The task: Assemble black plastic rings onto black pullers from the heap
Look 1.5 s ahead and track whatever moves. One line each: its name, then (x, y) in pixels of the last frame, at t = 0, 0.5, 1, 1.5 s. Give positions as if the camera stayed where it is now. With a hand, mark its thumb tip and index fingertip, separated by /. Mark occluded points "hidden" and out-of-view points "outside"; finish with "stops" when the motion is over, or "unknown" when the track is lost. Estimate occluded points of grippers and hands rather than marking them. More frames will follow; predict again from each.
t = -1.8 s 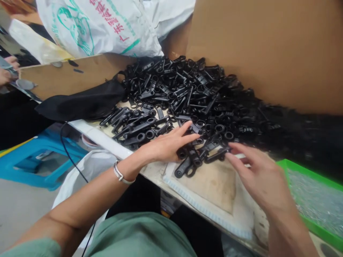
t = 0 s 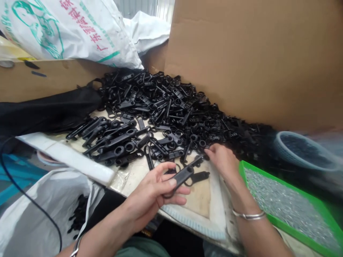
black plastic puller: (180, 178) (190, 180) (196, 199) (183, 205)
black plastic ring: (206, 154) (208, 178) (213, 185) (217, 193)
left hand: (180, 180)/(177, 170) (194, 196)/(193, 173) (199, 237)/(213, 184) (201, 187)/(192, 193)
right hand: (207, 149)/(209, 153) (208, 184)/(213, 173) unknown

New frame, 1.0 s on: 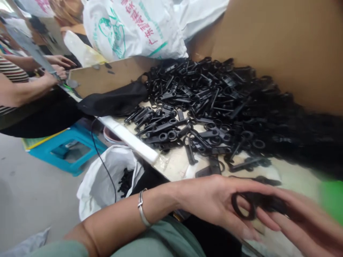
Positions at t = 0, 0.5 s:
black plastic puller: (250, 202) (231, 203)
black plastic ring: (278, 195) (284, 206)
left hand: (263, 244)/(287, 192) (269, 189)/(247, 194)

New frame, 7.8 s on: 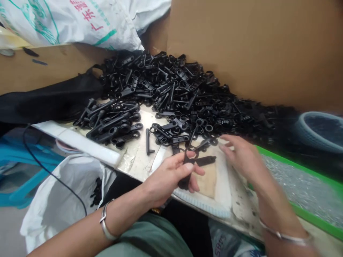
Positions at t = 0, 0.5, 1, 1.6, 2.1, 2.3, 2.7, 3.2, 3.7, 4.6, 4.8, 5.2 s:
black plastic puller: (186, 173) (182, 181) (182, 187) (185, 187) (191, 192) (188, 184) (112, 128) hidden hidden hidden hidden hidden
black plastic ring: hidden (226, 177) (218, 184) (191, 179) (196, 190) (190, 182) (115, 125) hidden hidden hidden hidden hidden
black plastic puller: (176, 148) (176, 148) (176, 148) (176, 148) (176, 148) (176, 148) (176, 148) (200, 154) (185, 175) (191, 187) (187, 187) (185, 193)
left hand: (198, 163)/(197, 159) (192, 187)/(198, 171) (191, 198)/(197, 180) (194, 204)/(209, 182) (193, 200)/(206, 193) (186, 195)/(195, 185) (110, 138)/(114, 119) (116, 113)/(118, 100) (196, 164)/(190, 166) (200, 180)/(200, 174) (194, 177)/(196, 171) (195, 181)/(196, 179)
right hand: (219, 146)/(215, 140) (228, 169)/(221, 167) (217, 186)/(212, 180) (195, 184)/(194, 176) (199, 193)/(195, 187) (189, 187)/(187, 191) (184, 172)/(187, 165) (207, 157)/(205, 158) (214, 139)/(210, 143) (215, 151)/(207, 151) (224, 157)/(210, 157) (235, 180)/(227, 170)

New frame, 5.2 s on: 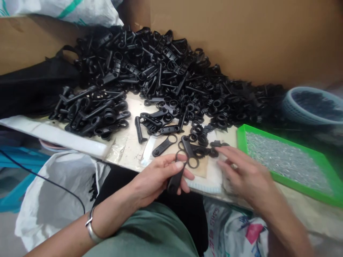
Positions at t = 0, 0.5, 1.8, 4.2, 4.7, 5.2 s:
black plastic puller: (176, 176) (175, 173) (183, 170) (46, 107) stops
black plastic ring: (214, 152) (207, 164) (184, 164) hidden hidden hidden
black plastic puller: (189, 151) (189, 151) (189, 151) (189, 151) (193, 149) (185, 167)
black plastic ring: hidden hidden hidden (218, 151) (218, 151) (206, 169)
left hand: (185, 163)/(186, 161) (185, 179)/(193, 163) (187, 184)/(199, 169) (157, 159)/(166, 156) (192, 159)/(195, 156) (189, 149)/(196, 149)
right hand: (224, 159)/(217, 150) (210, 169)/(211, 157) (187, 168)/(188, 161) unknown

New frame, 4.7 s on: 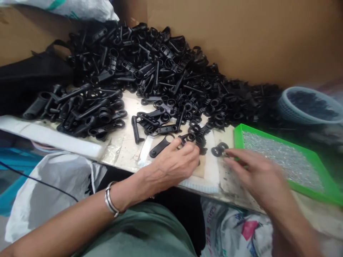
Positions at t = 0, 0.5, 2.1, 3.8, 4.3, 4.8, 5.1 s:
black plastic puller: (191, 149) (183, 168) (177, 168) hidden hidden hidden hidden
black plastic ring: (217, 151) (204, 169) (179, 164) hidden hidden hidden hidden
black plastic puller: hidden hidden hidden hidden hidden (175, 146) (181, 159)
black plastic ring: (223, 147) (223, 147) (223, 147) (210, 159) (207, 155) (203, 151) (199, 149)
left hand: (190, 159)/(192, 156) (187, 149)/(194, 149) (185, 175)/(194, 166) (185, 152)/(181, 155) unknown
right hand: (229, 156)/(226, 152) (211, 168)/(208, 171) (189, 174)/(183, 160) (213, 166)/(215, 162) unknown

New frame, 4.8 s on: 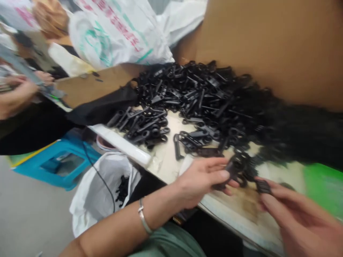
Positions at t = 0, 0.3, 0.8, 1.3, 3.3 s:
black plastic puller: (229, 173) (237, 189) (241, 189) (244, 188) (223, 200)
black plastic ring: (263, 188) (259, 184) (253, 183) (257, 184) hidden
left hand: (245, 176)/(240, 163) (254, 209)/(265, 179) (254, 212)/(272, 182) (257, 211)/(264, 177) (206, 203)/(218, 193)
right hand: (264, 195)/(269, 195) (256, 189)/(262, 176) (251, 189)/(254, 177) (254, 188)/(260, 178) unknown

